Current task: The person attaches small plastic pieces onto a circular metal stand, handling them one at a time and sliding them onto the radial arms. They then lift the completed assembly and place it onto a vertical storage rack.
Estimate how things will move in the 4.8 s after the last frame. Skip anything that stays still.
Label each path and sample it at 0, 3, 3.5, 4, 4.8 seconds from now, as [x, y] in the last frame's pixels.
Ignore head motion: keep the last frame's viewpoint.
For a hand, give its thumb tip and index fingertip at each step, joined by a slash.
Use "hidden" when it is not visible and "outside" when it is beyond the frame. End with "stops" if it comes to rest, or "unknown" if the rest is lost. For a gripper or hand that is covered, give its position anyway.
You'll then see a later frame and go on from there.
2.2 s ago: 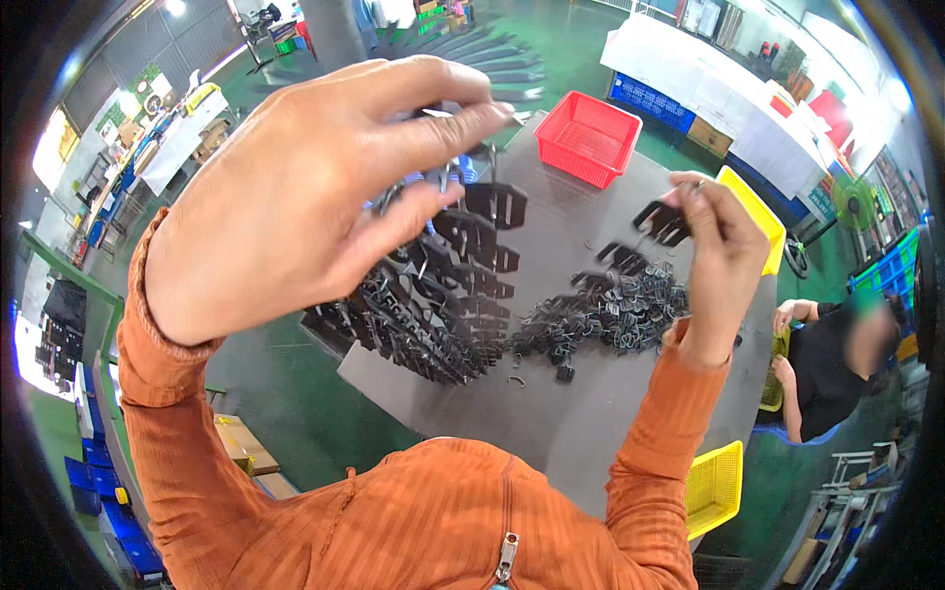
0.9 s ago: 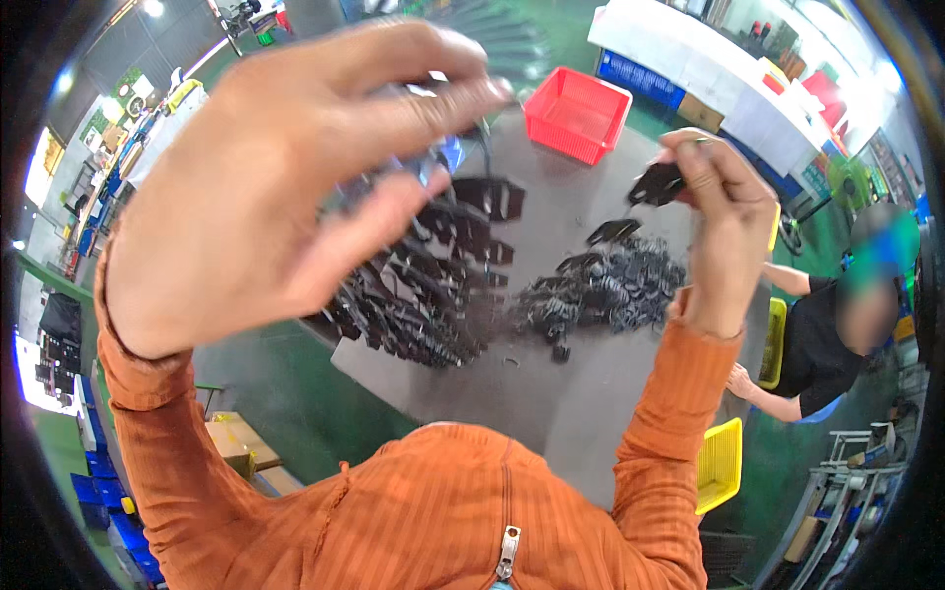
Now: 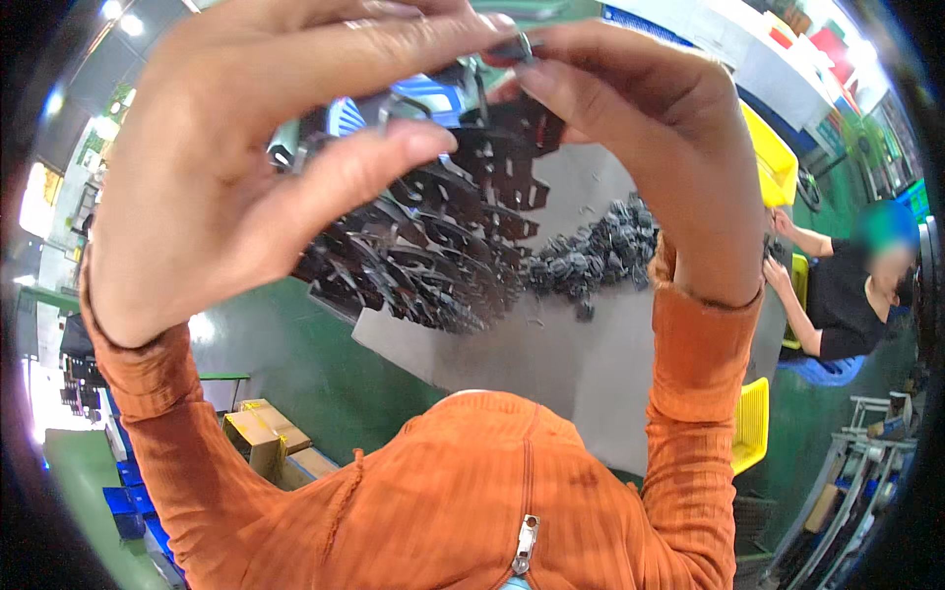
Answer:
metal rack with two spoked discs: [406, 199] hidden hidden hidden [326, 251]
pile of black buckles: [602, 254] [679, 217] [673, 217] [676, 198] [747, 292]
right hand: [530, 76]/[501, 59] [629, 280]/[623, 263] [532, 265]/[520, 250] [623, 198]/[623, 173] [514, 88]/[485, 62]

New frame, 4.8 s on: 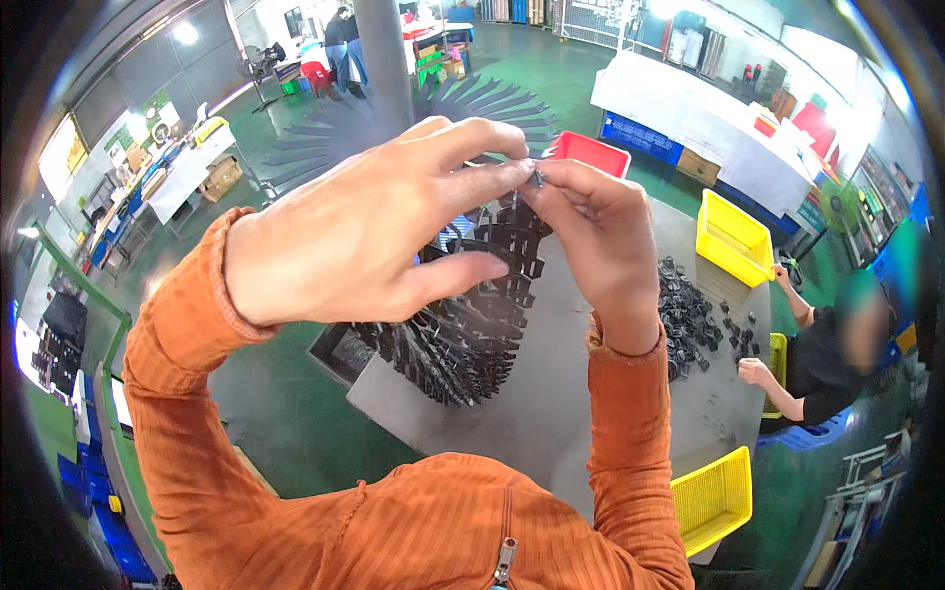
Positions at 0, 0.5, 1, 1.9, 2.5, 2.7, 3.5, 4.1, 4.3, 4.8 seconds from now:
metal rack with two spoked discs: [421, 258] [433, 242] [459, 251] [437, 232] [445, 242] [450, 237] [408, 235] [403, 238] [416, 237] [431, 229]
chain of black buckles: [520, 280] [529, 265] [582, 279] hidden hidden hidden hidden hidden hidden hidden
chain of black buckles: hidden hidden [518, 256] [527, 252] [564, 303] [564, 303] hidden hidden hidden hidden
chain of black buckles: hidden hidden hidden hidden [538, 256] [550, 275] [531, 321] [531, 321] hidden hidden
chain of black buckles: hidden hidden hidden hidden hidden hidden [498, 263] [565, 263] [557, 314] [557, 314]
chain of black buckles: hidden hidden hidden hidden hidden hidden hidden [474, 247] [474, 247] [509, 242]
left hand: [470, 253]/[529, 170] [468, 225]/[531, 165] [450, 198]/[509, 145] [459, 212]/[530, 154] [473, 207]/[543, 159] [478, 203]/[546, 156] [431, 226]/[482, 161] [418, 193]/[470, 131] [431, 193]/[487, 120] [450, 201]/[501, 144]
right hand: [535, 188]/[519, 170] [535, 182]/[526, 178] [646, 165]/[642, 166] [540, 175]/[530, 168] [571, 172]/[559, 168] [615, 171]/[600, 165] [505, 186]/[496, 170] [684, 180]/[677, 174] [694, 216]/[703, 200] [518, 166]/[507, 158]

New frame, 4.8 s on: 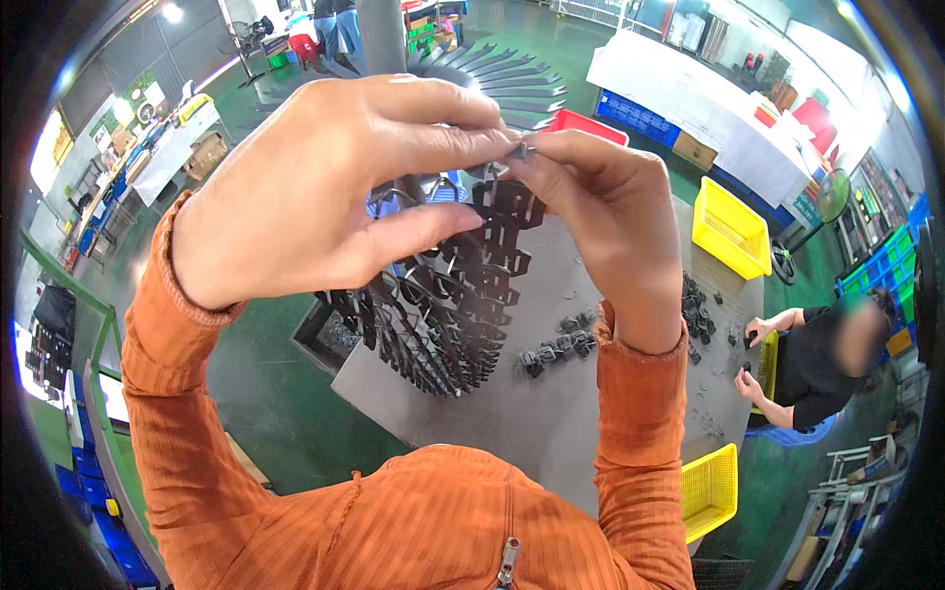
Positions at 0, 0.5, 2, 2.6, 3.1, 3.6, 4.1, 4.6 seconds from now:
metal rack with two spoked discs: [413, 248] [388, 253] [383, 240] [452, 262] [436, 271] [388, 244] stops
chain of black buckles: [511, 265] [584, 276] hidden hidden hidden hidden hidden hidden
chain of black buckles: hidden hidden [476, 250] [524, 271] [539, 306] hidden hidden hidden
chain of black buckles: hidden hidden hidden hidden hidden [489, 269] [502, 296] [523, 307]
left hand: [438, 210]/[506, 140] [417, 193]/[491, 123] [395, 196]/[474, 97] [423, 203]/[494, 136] [400, 188]/[477, 113] [422, 177]/[500, 91] [410, 266]/[499, 175] [405, 241]/[489, 176]
right hand: [524, 164]/[509, 153] [686, 171]/[678, 160] [687, 180]/[696, 157] [521, 157]/[509, 144] [584, 156]/[568, 142] [663, 180]/[671, 151] [517, 198]/[505, 177] [594, 202]/[576, 189]

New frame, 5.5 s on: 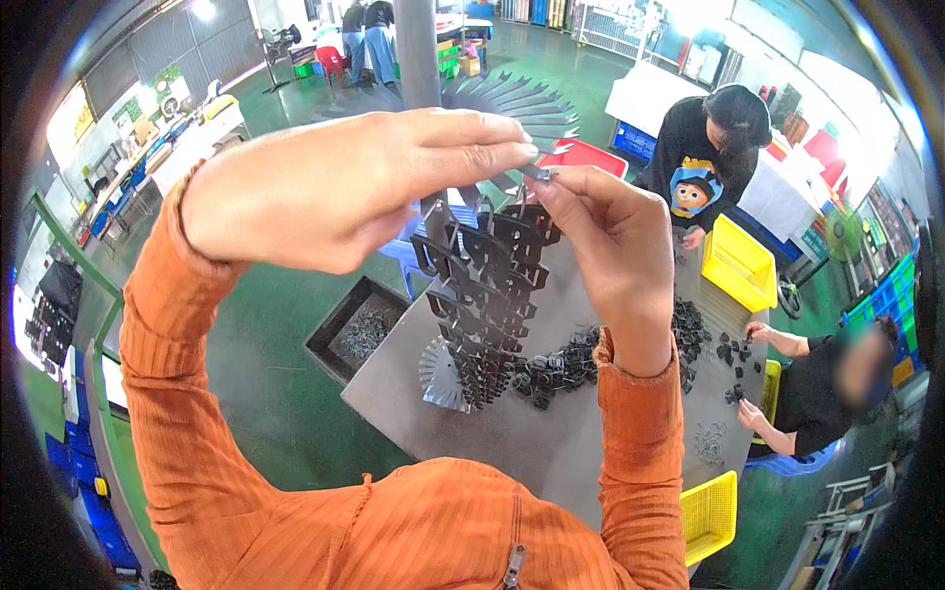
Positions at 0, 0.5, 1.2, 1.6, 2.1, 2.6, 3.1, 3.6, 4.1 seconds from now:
metal rack with two spoked discs: [436, 229] [434, 253] [428, 256] [437, 271] [428, 263] [402, 259] [407, 300] [389, 278] [438, 287]
chain of black buckles: hidden hidden [518, 306] [536, 316] [631, 309] hidden hidden hidden hidden
chain of black buckles: hidden hidden hidden hidden [505, 306] [505, 306] [510, 351] hidden hidden
left hand: [386, 209]/[528, 152] [408, 218]/[540, 189] [422, 203]/[513, 163] [460, 223]/[552, 190] [446, 190]/[524, 149] [396, 183]/[505, 137] [533, 247]/[528, 235] [458, 221]/[515, 183] [444, 204]/[542, 187]
right hand: [545, 195]/[539, 184] [565, 213]/[555, 202] [593, 220]/[590, 194] [565, 217]/[557, 204] [718, 227]/[714, 222] [551, 199]/[539, 170] [623, 205]/[610, 188] [721, 230]/[728, 214] [553, 223]/[543, 211]

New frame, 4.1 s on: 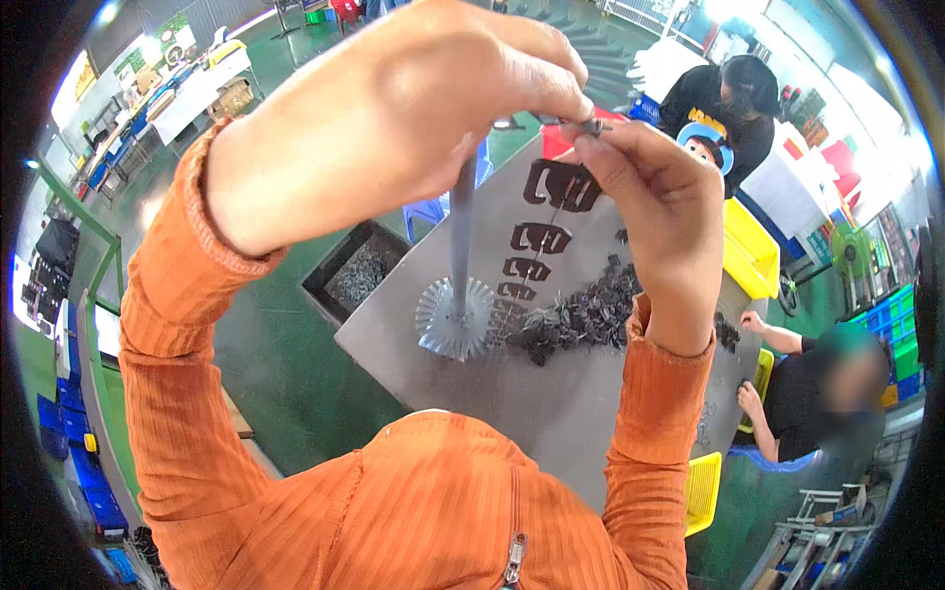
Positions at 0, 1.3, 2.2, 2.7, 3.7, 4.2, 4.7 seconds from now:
metal rack with two spoked discs: [464, 192] [417, 239] [243, 125] [161, 214] [145, 261] [131, 292] [134, 293]
chain of black buckles: [526, 270] [494, 355] hidden hidden hidden hidden hidden
left hand: [478, 107]/[584, 100] [446, 81]/[545, 68] [206, 81]/[233, 43] [132, 207]/[139, 180] [100, 274]/[85, 245] [85, 243]/[86, 246] [81, 257]/[86, 263]
right hand: [586, 147]/[575, 136] [564, 206]/[593, 140] [276, 86]/[278, 78] [173, 207]/[170, 201] [130, 264]/[134, 258] [144, 303]/[140, 291] [220, 287]/[224, 286]

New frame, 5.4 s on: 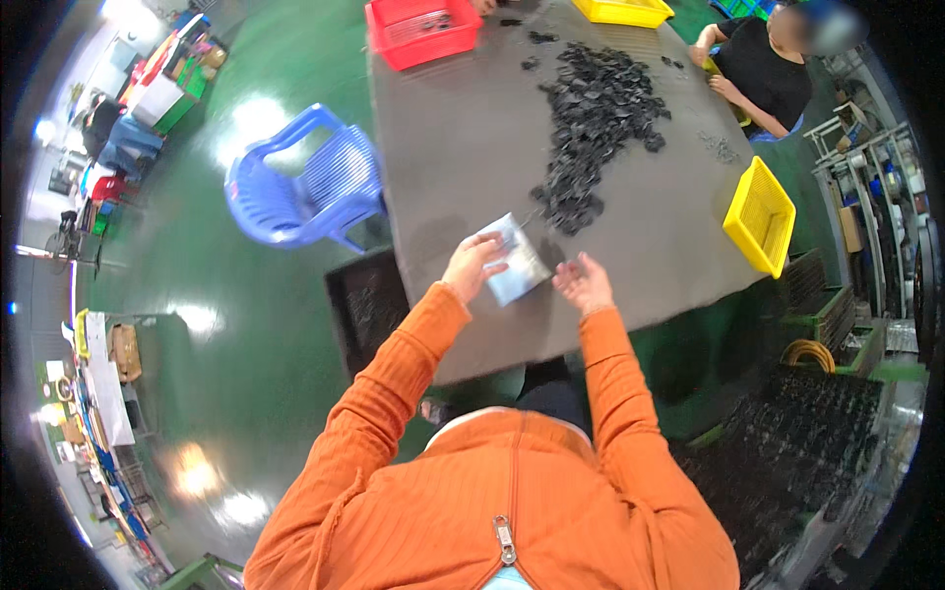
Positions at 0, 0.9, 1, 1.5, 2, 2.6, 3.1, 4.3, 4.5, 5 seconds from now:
pile of black buckles: [595, 118] [599, 88] [599, 99] [595, 92] stops
small light blue pad: [512, 258] [530, 236] [530, 236] [530, 236] [505, 257] [525, 269] [525, 269] hidden hidden hidden
left hand: [490, 243]/[494, 234] [589, 102]/[582, 100] [581, 79]/[572, 82] [458, 224]/[448, 216] [482, 260]/[458, 237] [533, 233]/[525, 195] [591, 242]/[590, 207] [736, 361]/[741, 362] [729, 362]/[734, 363] [744, 362]/[747, 365]
right hand: [578, 254]/[568, 261] [612, 105]/[608, 100] [617, 92]/[614, 91] [630, 326]/[634, 333] [651, 265]/[647, 263] [726, 385]/[727, 384] [803, 490]/[805, 486] [825, 550]/[820, 560] [824, 556]/[821, 559] [823, 559]/[823, 561]

